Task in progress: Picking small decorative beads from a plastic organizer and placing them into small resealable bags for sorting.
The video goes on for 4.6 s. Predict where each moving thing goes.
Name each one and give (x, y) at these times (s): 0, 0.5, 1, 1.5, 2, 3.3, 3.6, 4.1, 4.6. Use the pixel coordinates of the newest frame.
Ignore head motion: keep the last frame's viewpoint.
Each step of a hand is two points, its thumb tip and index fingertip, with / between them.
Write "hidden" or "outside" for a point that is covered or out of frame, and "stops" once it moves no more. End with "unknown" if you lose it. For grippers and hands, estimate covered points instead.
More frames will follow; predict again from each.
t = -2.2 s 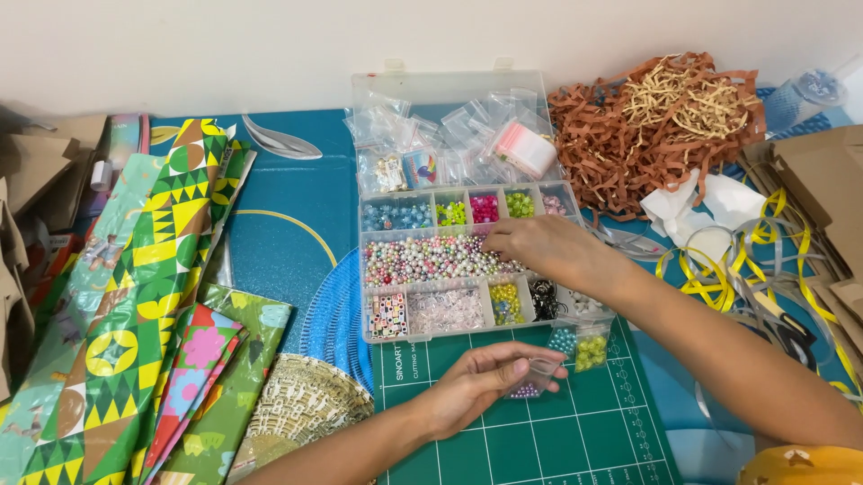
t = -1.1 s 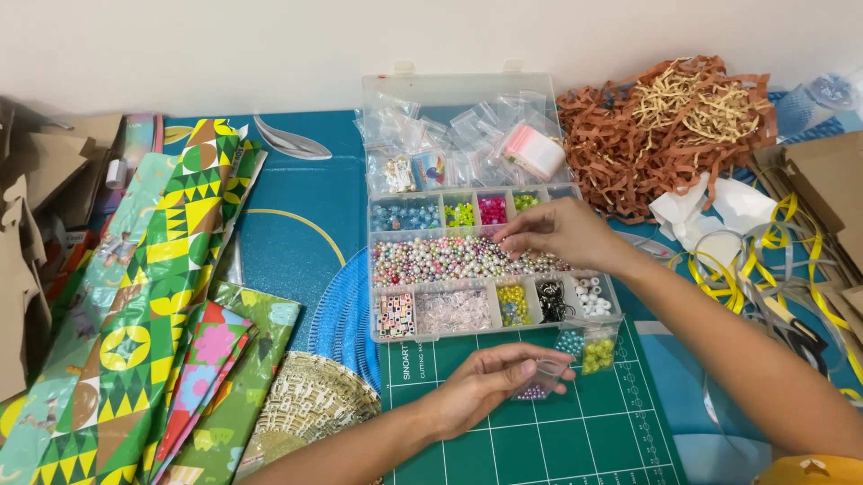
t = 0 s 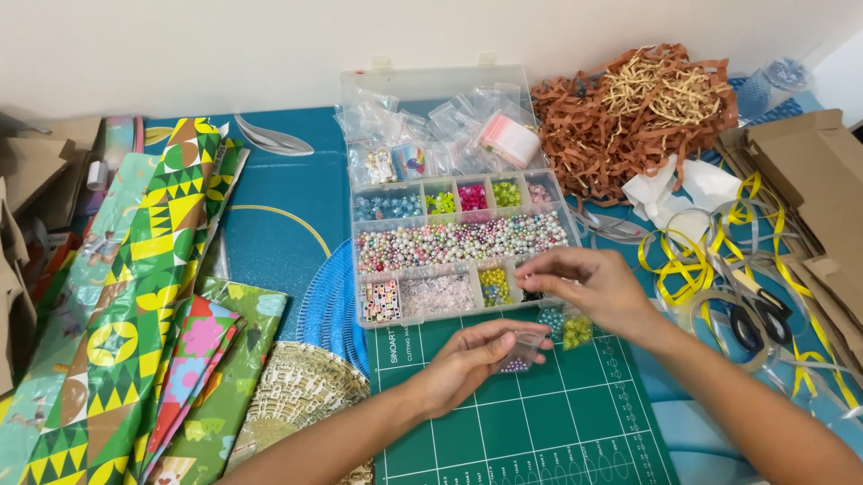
right hand: (527, 284)/(517, 272) (558, 321)/(532, 318) (562, 310)/(551, 299) (516, 231)/(518, 227) (545, 319)/(531, 300) (521, 236)/(517, 229) (488, 235)/(481, 228) (482, 246)/(466, 233) (476, 230)/(471, 226)

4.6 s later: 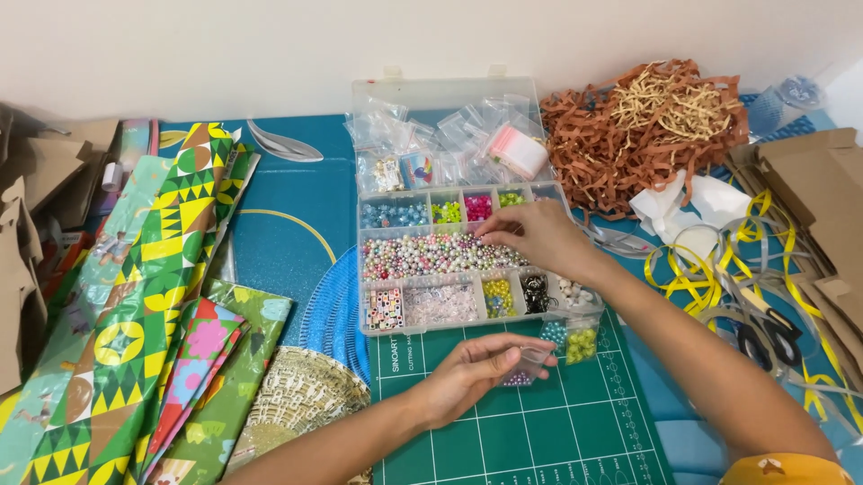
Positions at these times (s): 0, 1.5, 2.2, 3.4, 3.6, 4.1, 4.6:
small clear resealable bag of purple beads: (525, 368) (525, 363) (523, 362) (523, 381) (521, 383) (543, 389) (520, 375)
left hand: (520, 352)/(549, 345) (519, 351)/(547, 341) (515, 351)/(540, 337) (519, 352)/(549, 351) (520, 354)/(550, 363) (537, 401)/(563, 375) (524, 368)/(554, 358)
right hand: (482, 242)/(477, 237) (555, 348)/(535, 332) (536, 363)/(532, 344) (531, 366)/(528, 361) (532, 365)/(529, 359) (562, 294)/(550, 284) (497, 239)/(474, 221)

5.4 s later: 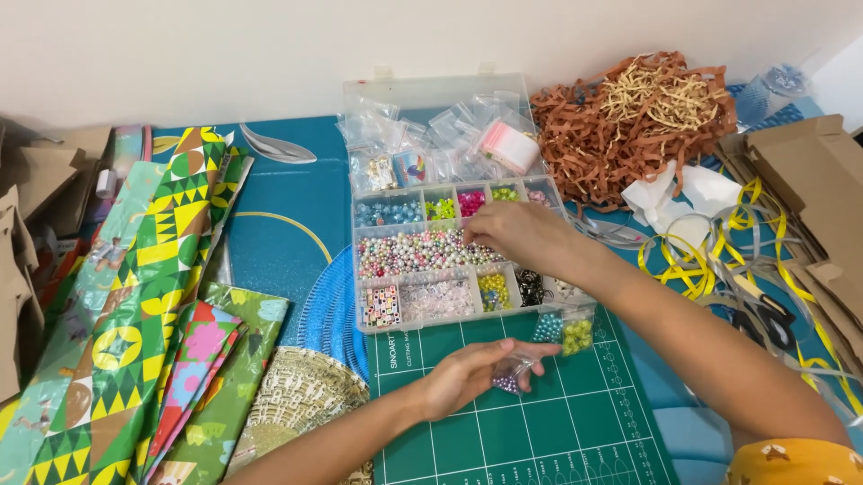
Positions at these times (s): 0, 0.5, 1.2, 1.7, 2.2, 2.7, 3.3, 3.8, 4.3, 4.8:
small clear resealable bag of purple beads: (512, 375) (510, 371) (511, 364) (511, 358) (513, 351) (509, 350) (513, 353) stops
left hand: (512, 339)/(553, 347) (514, 340)/(550, 351) (508, 336)/(544, 352) (512, 341)/(546, 337) (513, 338)/(542, 327) stops
right hand: (473, 244)/(467, 239) (502, 238)/(501, 233) (494, 253)/(465, 231) (490, 252)/(466, 236) (474, 236)/(469, 234) (487, 229)/(479, 225) (504, 250)/(495, 248) (530, 316)/(519, 306) (541, 304)/(528, 285) (537, 338)/(523, 311)

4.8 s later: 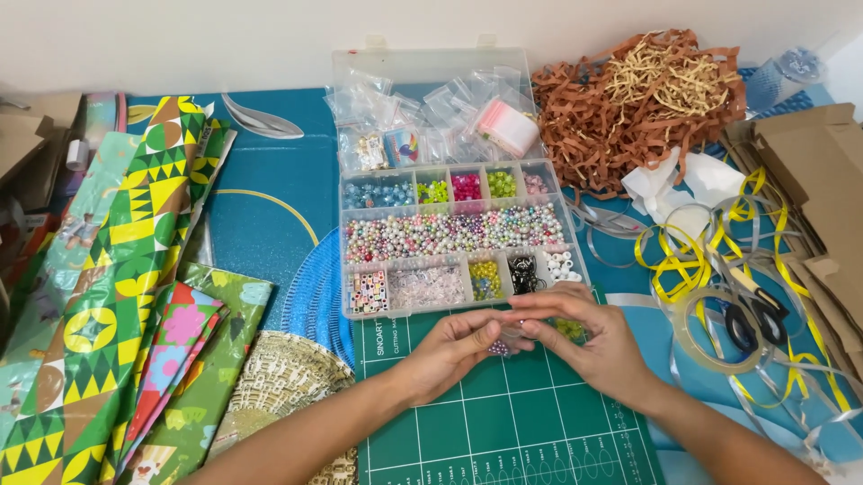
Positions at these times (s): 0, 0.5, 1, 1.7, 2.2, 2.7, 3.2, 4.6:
small clear resealable bag of purple beads: (506, 341) (502, 339) (502, 339) (502, 336) (491, 331) (493, 333) (493, 329) (499, 324)
left hand: (498, 328)/(527, 317) (501, 325)/(530, 319) (500, 326)/(530, 320) (499, 325)/(529, 317) (482, 305)/(522, 314) (486, 307)/(524, 310) (488, 307)/(520, 307) (488, 309)/(514, 303)
right hand: (526, 331)/(514, 303) (497, 236)/(481, 226) (504, 236)/(465, 224) (496, 232)/(473, 227) (478, 228)/(474, 219) (486, 217)/(483, 214) (511, 292)/(510, 287) (521, 301)/(513, 266)

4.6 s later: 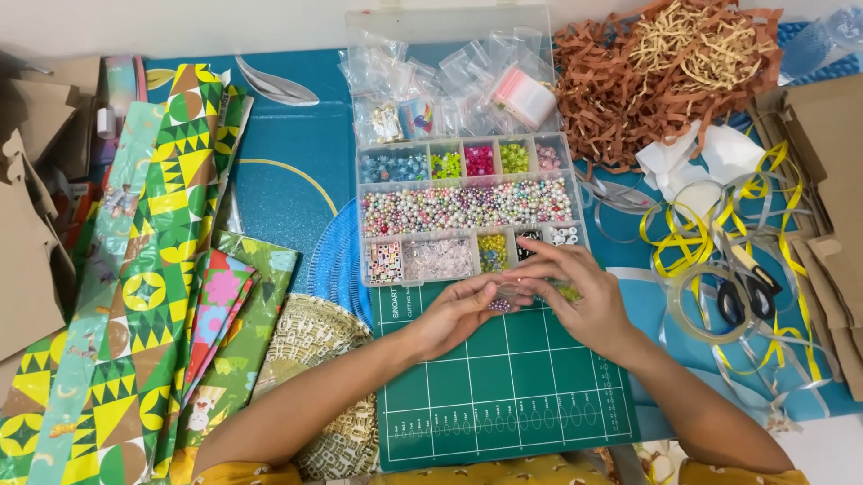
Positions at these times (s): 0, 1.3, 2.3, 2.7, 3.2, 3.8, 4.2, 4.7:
right hand: (525, 280)/(520, 249) (467, 204)/(461, 194) (487, 198)/(487, 195) (495, 189)/(493, 187) (481, 200)/(464, 203) (489, 201)/(472, 203) (474, 199)/(471, 197) (488, 195)/(480, 190)

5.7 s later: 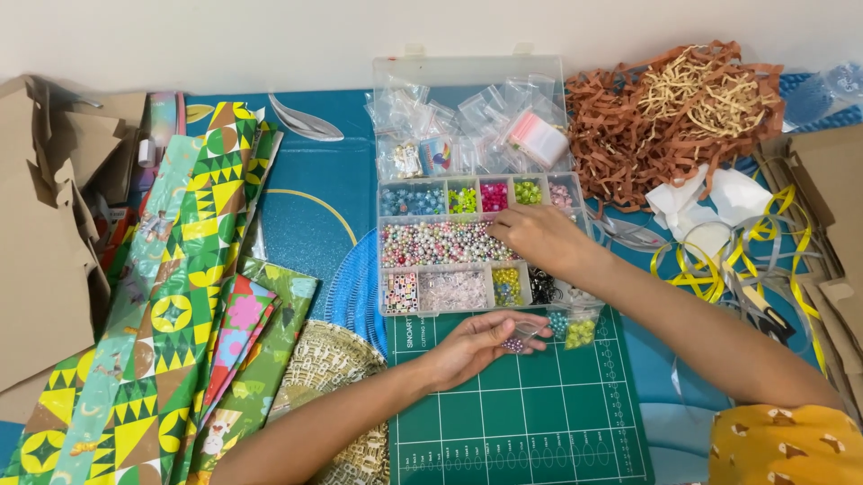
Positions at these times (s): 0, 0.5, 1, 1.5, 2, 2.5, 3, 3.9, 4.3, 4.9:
right hand: (502, 230)/(497, 234) (488, 233)/(491, 233) (495, 232)/(492, 227) (494, 234)/(482, 237) (494, 240)/(487, 236) (492, 238)/(489, 233) (503, 231)/(494, 219) (544, 320)/(548, 326) (547, 321)/(548, 330) (548, 319)/(540, 308)

